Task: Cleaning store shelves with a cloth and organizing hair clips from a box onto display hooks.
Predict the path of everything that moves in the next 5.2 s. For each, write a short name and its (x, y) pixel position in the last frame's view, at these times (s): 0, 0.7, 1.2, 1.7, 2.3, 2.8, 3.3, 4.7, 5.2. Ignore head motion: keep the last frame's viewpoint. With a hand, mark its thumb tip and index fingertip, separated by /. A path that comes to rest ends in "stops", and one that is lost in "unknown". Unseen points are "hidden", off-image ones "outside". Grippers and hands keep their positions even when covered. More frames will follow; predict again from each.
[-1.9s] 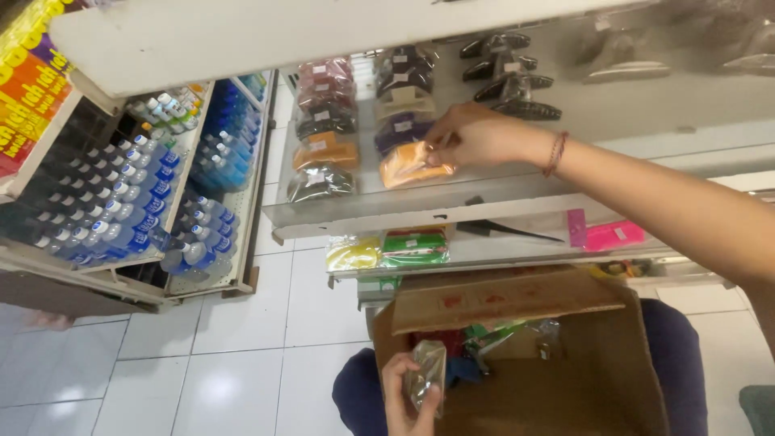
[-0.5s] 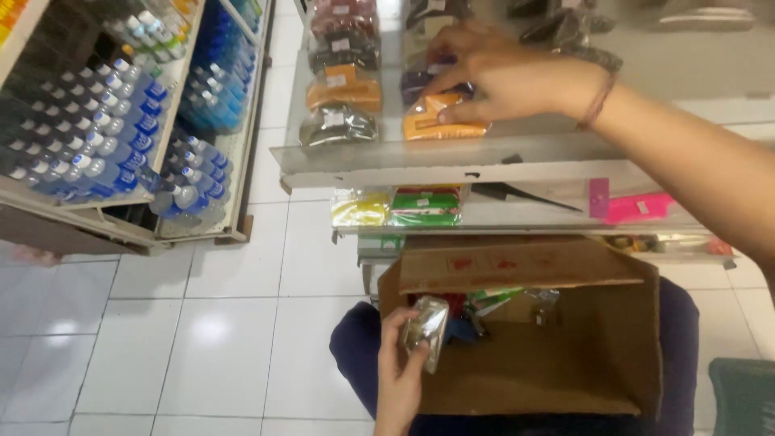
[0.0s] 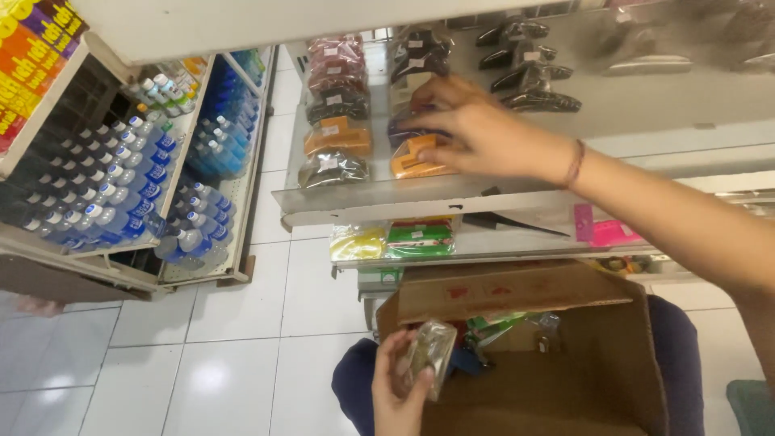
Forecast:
orange hair clip in plastic wrap: (423, 157) (432, 154) (418, 149) (418, 146) (419, 142) (421, 140) hidden hidden hidden
olive hair clip in plastic wrap: (426, 358) (525, 158) (485, 143) (439, 151) (440, 168) (427, 174) stops
open cardboard box: (521, 351) (521, 351) (521, 351) (521, 351) (521, 351) (521, 351) (521, 351) (502, 360) (500, 350)
left hand: (430, 372)/(406, 332) (408, 154)/(418, 132) (414, 169)/(426, 134) (387, 157)/(405, 132) (400, 149)/(410, 131) (395, 149)/(408, 125) (427, 256)/(435, 244) (437, 360)/(436, 338) (429, 316)/(398, 294)
right hand: (426, 161)/(402, 129) (522, 189)/(511, 134) (485, 156)/(474, 113) (444, 173)/(432, 133) (440, 171)/(425, 156) (440, 165)/(416, 151) unknown

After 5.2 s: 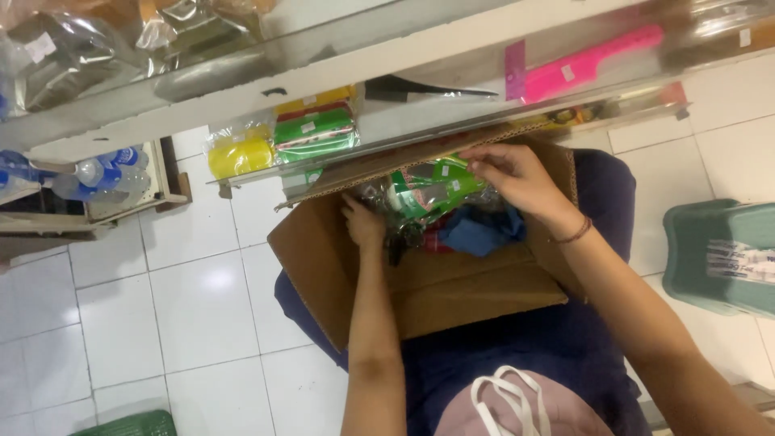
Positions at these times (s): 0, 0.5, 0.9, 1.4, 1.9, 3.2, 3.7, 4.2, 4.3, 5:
navy hair clip in plastic wrap: hidden hidden (447, 237) (480, 251) (507, 229) (165, 15) (107, 67) (84, 49) (91, 50) (140, 71)
translucent gray claw clip: hidden hidden hidden (396, 220) (415, 239) (369, 263) (372, 269) (378, 266) stops
left hand: (382, 209)/(344, 194) (404, 227)/(395, 200) (385, 210)/(381, 200) (402, 235)/(385, 215) (407, 259)/(401, 228) (356, 284)/(344, 246) (361, 289)/(350, 253) (367, 284)/(357, 251) (367, 285)/(357, 252) (372, 285)/(363, 254)
right hand: (474, 167)/(462, 156) (455, 212)/(452, 191) (451, 240)/(441, 217) (483, 254)/(474, 231) (531, 254)/(521, 204) (195, 27)/outside (104, 56)/(85, 11) (100, 54)/(93, 6) (111, 53)/(99, 6) (174, 79)/(142, 28)

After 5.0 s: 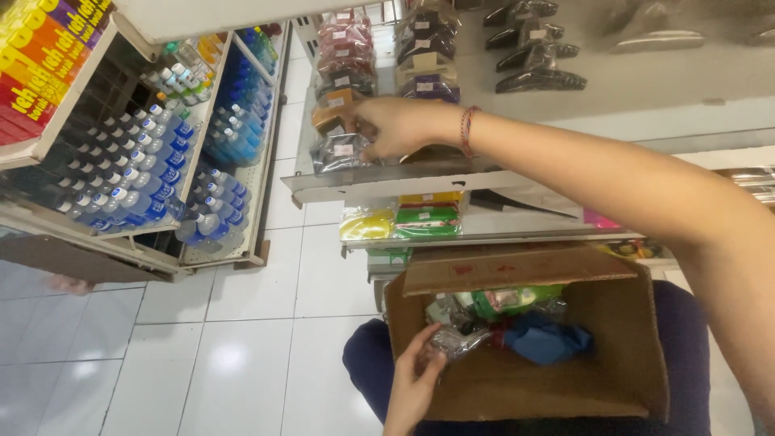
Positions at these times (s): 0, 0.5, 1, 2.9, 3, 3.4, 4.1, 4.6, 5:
navy hair clip in plastic wrap: (341, 153) (352, 148) (337, 156) (346, 169) (354, 153) stops
translucent gray claw clip: (455, 343) (459, 340) (459, 338) (431, 347) (433, 353) (458, 306) (535, 108) (541, 111) hidden
left hand: (443, 357)/(439, 327) (447, 352)/(444, 323) (448, 353)/(443, 325) (419, 363)/(412, 331) (417, 364)/(413, 331) (434, 321)/(424, 312) (488, 119)/(498, 109) (511, 131)/(508, 111) (521, 178)/(526, 160)
right hand: (363, 162)/(352, 130) (372, 158)/(349, 125) (365, 170)/(347, 139) (313, 161)/(314, 149) (331, 142)/(330, 131) (513, 338)/(479, 303) (570, 122)/(572, 104) (573, 128)/(575, 111) unknown

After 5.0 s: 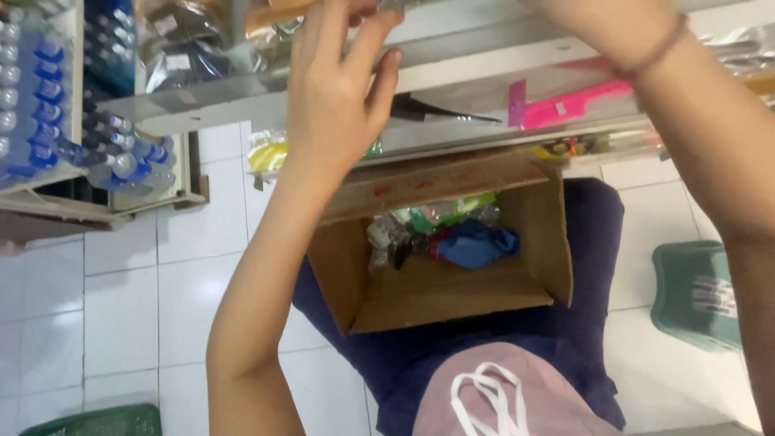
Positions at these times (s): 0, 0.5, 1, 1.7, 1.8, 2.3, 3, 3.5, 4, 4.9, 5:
translucent gray claw clip: hidden hidden hidden (421, 250) (431, 247) (468, 230) outside outside outside stops
open cardboard box: (442, 242) (435, 237) (431, 226) (429, 231) (443, 218) stops
blue cloth: (476, 245) (476, 245) (476, 245) (476, 245) (476, 245) (476, 245) (476, 245) (476, 245) (476, 245) (495, 216) (494, 221)
red checkered cloth: (434, 247) (434, 247) (434, 247) (434, 247) (434, 247) (434, 247) (434, 247) (434, 247) (434, 247) (466, 254) (467, 255)
left hand: (398, 58)/(399, 32) (450, 259)/(446, 252) (395, 236)/(398, 214) (423, 260)/(425, 240) (424, 256)/(418, 227) (462, 260)/(456, 217) outside (383, 2)/outside (434, 156)/(433, 155) (469, 251)/(467, 246) (459, 257)/(465, 250)

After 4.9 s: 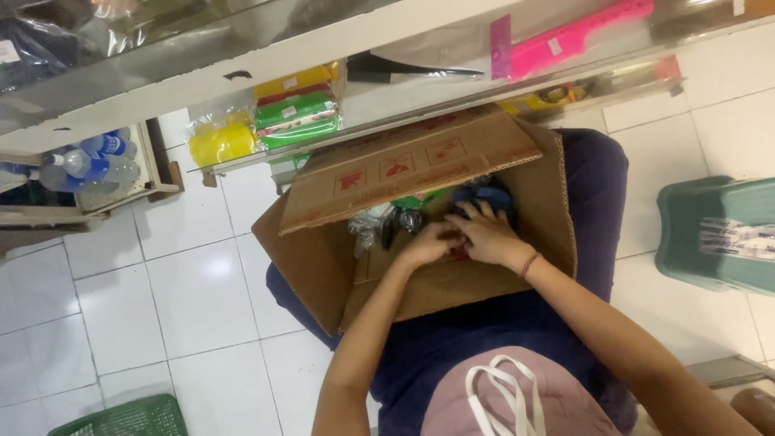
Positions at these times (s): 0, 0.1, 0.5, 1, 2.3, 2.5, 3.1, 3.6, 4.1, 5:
black claw clip in plastic wrap: hidden hidden hidden hidden (524, 102) outside outside hidden hidden hidden
red checkered cloth: (458, 241) (459, 242) (446, 232) (444, 232) (434, 229) stops
left hand: (462, 235)/(459, 228) (450, 243)/(457, 233) (397, 239)/(386, 211) (409, 236)/(395, 217) (503, 157)/(498, 61) outside outside (450, 174)/(453, 152) (378, 232)/(374, 215) (390, 237)/(392, 208)
right hand: (467, 246)/(447, 215) (470, 244)/(460, 228) (474, 249)/(463, 234) (459, 242)/(473, 241) (558, 146)/(571, 33) outside outside (665, 64)/(671, 32) (443, 244)/(434, 232) (417, 254)/(414, 228)

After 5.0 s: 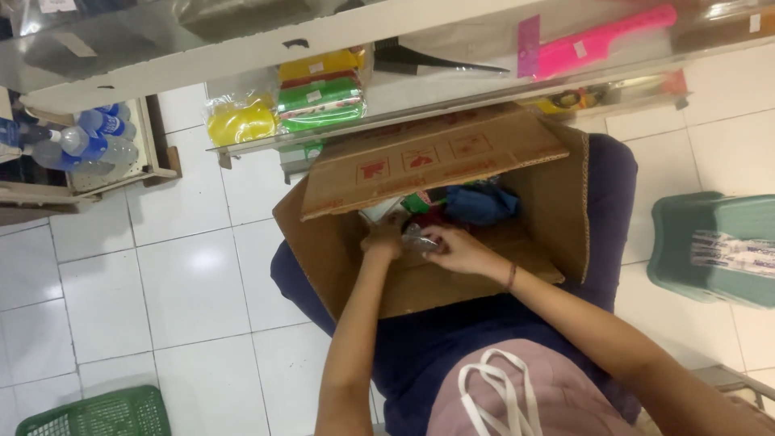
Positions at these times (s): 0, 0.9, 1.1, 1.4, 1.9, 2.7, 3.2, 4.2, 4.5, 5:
black claw clip in plastic wrap: (420, 239) (435, 224) (456, 235) outside outside outside outside outside stops
clear claw clip in plastic wrap: hidden hidden hidden hidden hidden hidden hidden (402, 218) (435, 224) (519, 236)
left hand: (400, 239)/(402, 210) (408, 264)/(422, 249) (435, 281)/(446, 259) (469, 52)/outside outside outside (417, 245)/(420, 222) (398, 239)/(394, 235) (440, 253)/(422, 243) (482, 249)/(471, 220)
right hand: (428, 257)/(425, 232) (454, 242)/(447, 211) (493, 246)/(492, 219) outside outside outside unknown

